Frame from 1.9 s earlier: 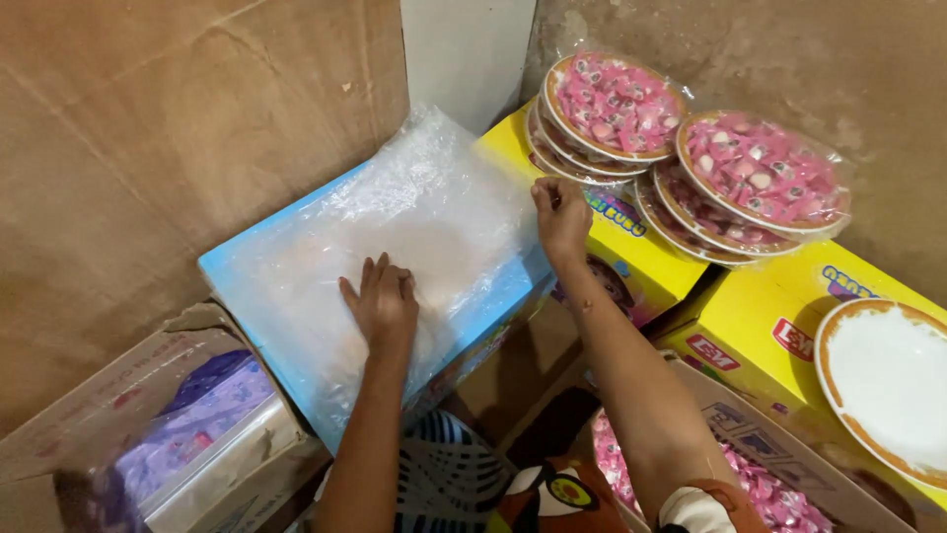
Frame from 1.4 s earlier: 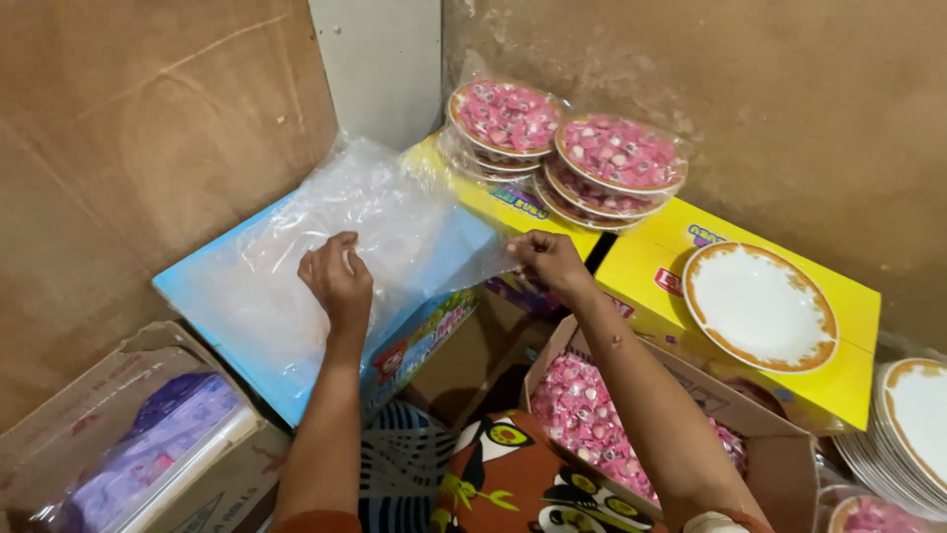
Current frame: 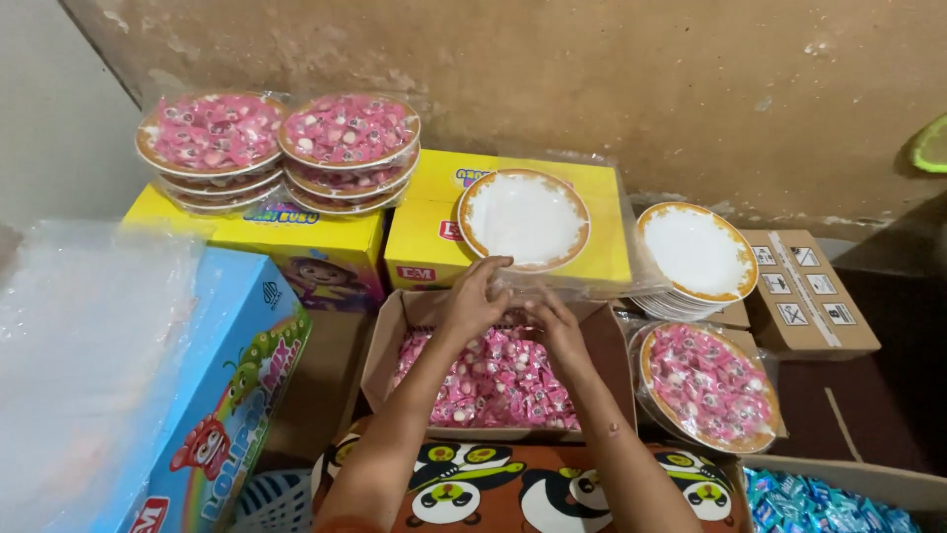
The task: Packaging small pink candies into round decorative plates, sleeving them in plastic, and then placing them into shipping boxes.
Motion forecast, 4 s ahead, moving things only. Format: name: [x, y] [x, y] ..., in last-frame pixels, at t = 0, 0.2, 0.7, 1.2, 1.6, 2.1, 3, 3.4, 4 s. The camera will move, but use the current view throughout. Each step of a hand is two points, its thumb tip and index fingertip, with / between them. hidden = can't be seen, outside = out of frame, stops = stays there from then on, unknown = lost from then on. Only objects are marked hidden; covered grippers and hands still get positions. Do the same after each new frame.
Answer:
clear plastic bag: [570, 244] [574, 245] [542, 292] [534, 261] [535, 268] [536, 265] [526, 250] [519, 243] [513, 222]
left hand: [512, 296]/[514, 263] [502, 295]/[516, 269] [515, 308]/[499, 270] [456, 282]/[466, 267] [469, 295]/[460, 273] [489, 285]/[468, 238] [441, 283]/[458, 247] [435, 265]/[445, 244] [438, 231]/[454, 207]
right hand: [526, 303]/[534, 278] [568, 317]/[562, 298] [601, 310]/[595, 304] [613, 292]/[607, 283] [606, 298]/[601, 282] [627, 281]/[617, 266] [601, 280]/[590, 257] [594, 268]/[583, 279] [573, 252]/[573, 216]

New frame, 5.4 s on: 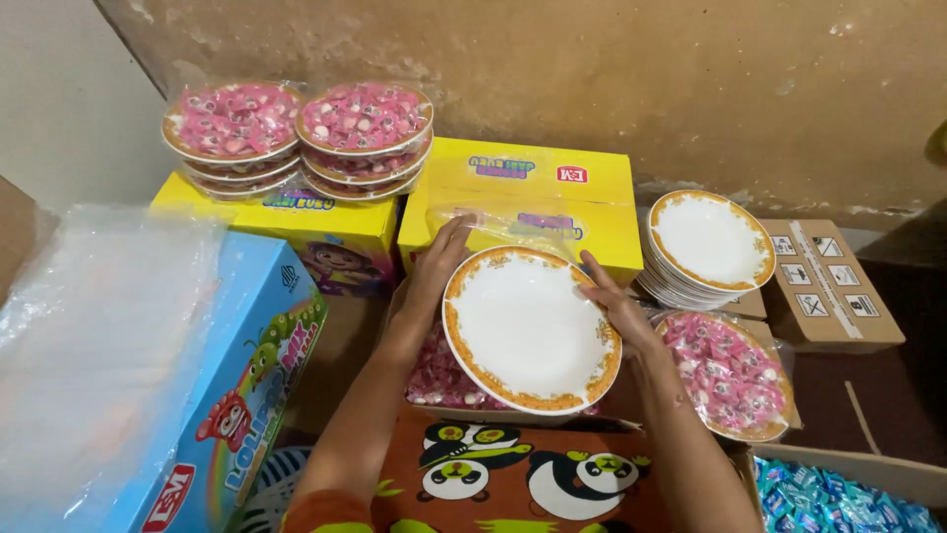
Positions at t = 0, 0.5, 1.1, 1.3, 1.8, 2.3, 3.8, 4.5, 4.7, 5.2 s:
clear plastic bag: [515, 237] [538, 227] [531, 215] [529, 206] [533, 234] [541, 244] [532, 223] [535, 229] [534, 225] [525, 222]
white plate with orange rim: [531, 329] [553, 267] [540, 238] [536, 228] [538, 223] [534, 203] [527, 206] [530, 214] [529, 216] [524, 211]
left hand: [473, 251]/[479, 218] [487, 270]/[503, 267] [485, 271]/[500, 255] [487, 278]/[500, 257] [479, 294]/[495, 276] [489, 309]/[504, 291] [472, 219]/[472, 208] [486, 230]/[495, 239] [476, 211]/[486, 225] [502, 247]/[505, 236]
right hand: [587, 286]/[591, 251] [612, 285]/[631, 278] [549, 305]/[551, 276] [530, 284]/[533, 263] [542, 273]/[549, 268] [506, 298]/[526, 237] [590, 235]/[583, 215] [596, 208]/[589, 226] [594, 202]/[582, 211] [562, 263]/[553, 258]

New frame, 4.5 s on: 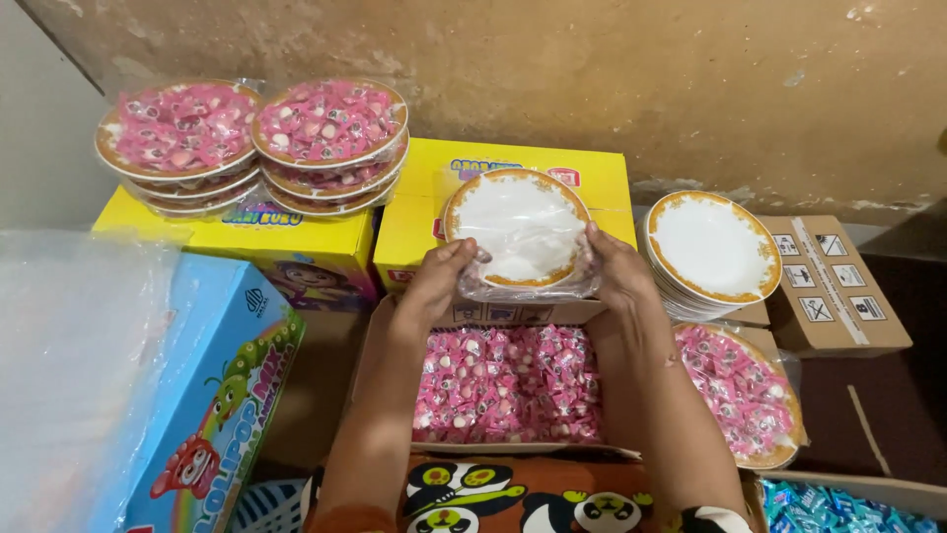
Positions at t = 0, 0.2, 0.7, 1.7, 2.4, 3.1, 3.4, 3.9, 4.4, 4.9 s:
pink wrapped candy: hidden hidden hidden hidden hidden [566, 336] [550, 244] [546, 251] stops
pink wrapped candy: hidden hidden hidden hidden hidden [489, 333] [513, 233] [495, 335] [515, 257] [515, 257]
left hand: [469, 245]/[479, 254] [457, 225]/[469, 240] [487, 265]/[490, 252] [453, 274]/[459, 249] [480, 433]/[465, 423] [488, 348]/[493, 315] [509, 250]/[520, 198] [491, 350]/[504, 315] [492, 349]/[504, 338] [477, 428]/[473, 425]
right hand: [589, 221]/[581, 240] [587, 215]/[574, 224] [553, 286]/[543, 281] [590, 277]/[578, 266] [541, 450]/[546, 440] [580, 342]/[572, 314] [557, 239]/[568, 203] [552, 388]/[542, 379] [563, 433]/[561, 432] [558, 411]/[549, 404]

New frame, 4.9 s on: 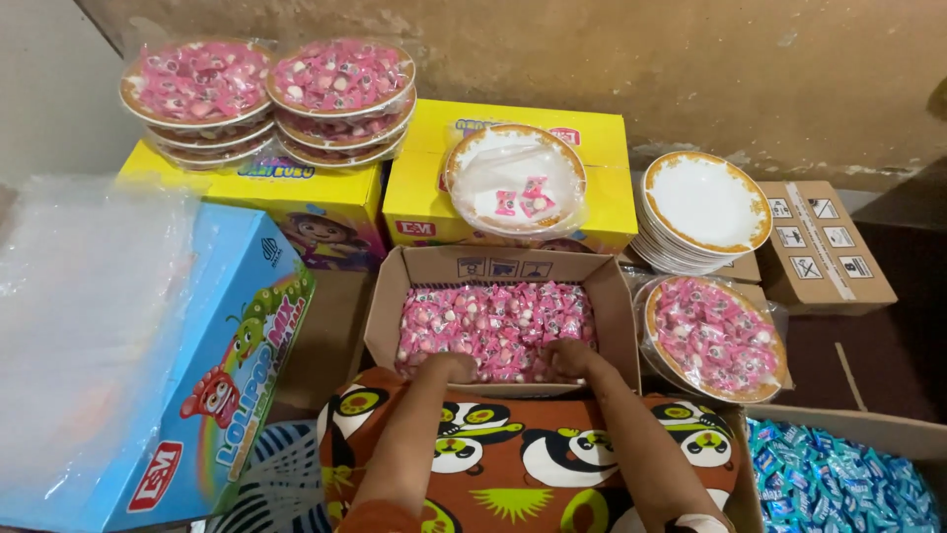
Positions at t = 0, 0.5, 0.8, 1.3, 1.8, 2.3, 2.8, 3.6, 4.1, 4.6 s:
pink wrapped candy: hidden [551, 295] [560, 203] hidden hidden hidden hidden hidden hidden hidden
left hand: [474, 377]/[471, 376] [472, 371]/[475, 361] [474, 368]/[481, 356] [510, 209]/[529, 192] [472, 278]/[476, 266] [471, 382]/[465, 372] [482, 377]/[486, 381] [501, 232]/[495, 235] [468, 377]/[457, 374] [466, 374]/[459, 365]
right hand: [552, 368]/[543, 362] [557, 294]/[546, 281] [562, 195]/[562, 159] [545, 371]/[540, 361] [545, 390]/[554, 384] [546, 373]/[543, 365] [544, 370]/[541, 368] [557, 229]/[551, 214] [543, 388]/[534, 373] [541, 362]/[535, 357]

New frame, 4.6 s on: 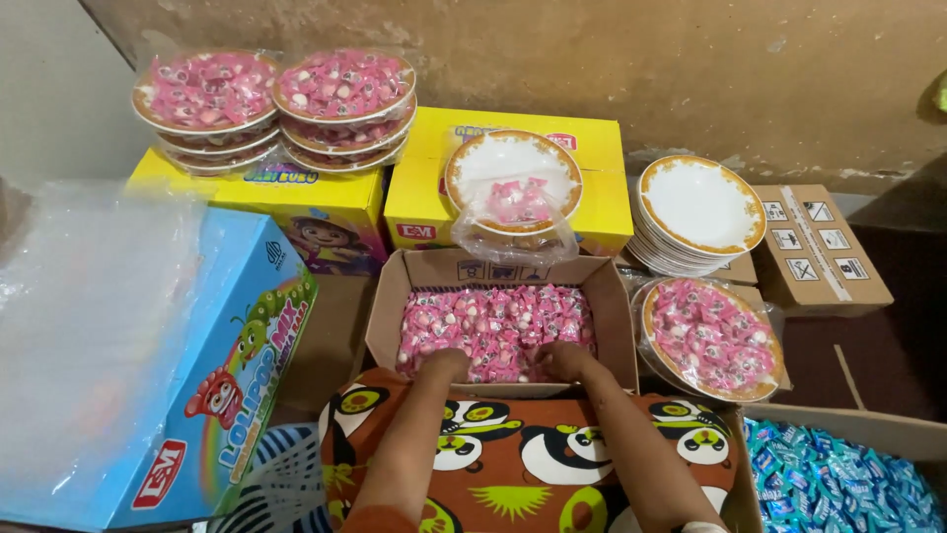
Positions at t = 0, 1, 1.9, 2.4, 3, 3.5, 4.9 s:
clear plastic bag: [513, 210] [519, 172] [519, 187] stops
left hand: [466, 379]/[459, 371] [505, 172]/[513, 164] [482, 391]/[481, 375] [485, 379]/[471, 376] [482, 375]/[472, 371] [494, 382]/[477, 366] [471, 330]/[474, 327]
right hand: [541, 368]/[535, 362] [539, 187]/[529, 165] [534, 395]/[538, 387] [543, 370]/[533, 364] [540, 361]/[528, 363] [548, 395]/[553, 390] [565, 339]/[554, 338]

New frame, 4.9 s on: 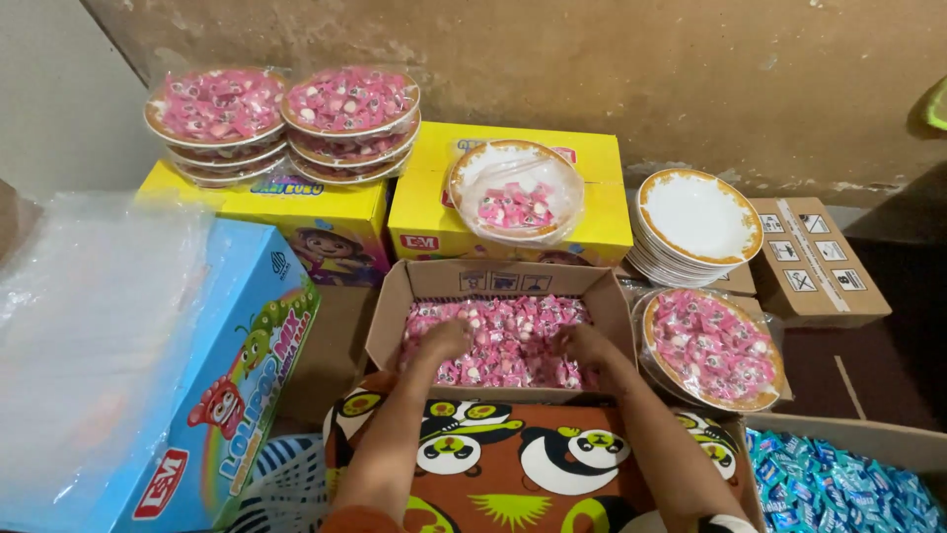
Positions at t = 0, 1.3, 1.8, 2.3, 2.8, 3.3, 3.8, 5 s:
left hand: [468, 339]/[471, 336] [499, 237]/[506, 212] [457, 359]/[467, 349] [442, 386]/[440, 389] [459, 346]/[470, 343] [501, 248]/[501, 234] [440, 390]/[435, 389] [468, 258]/[474, 241]
right hand: [562, 348]/[552, 347] [560, 237]/[562, 214] [552, 360]/[544, 354] [556, 401]/[556, 400] [557, 327]/[553, 335] [556, 254]/[557, 252] [554, 407]/[555, 403] [522, 219]/[511, 206]

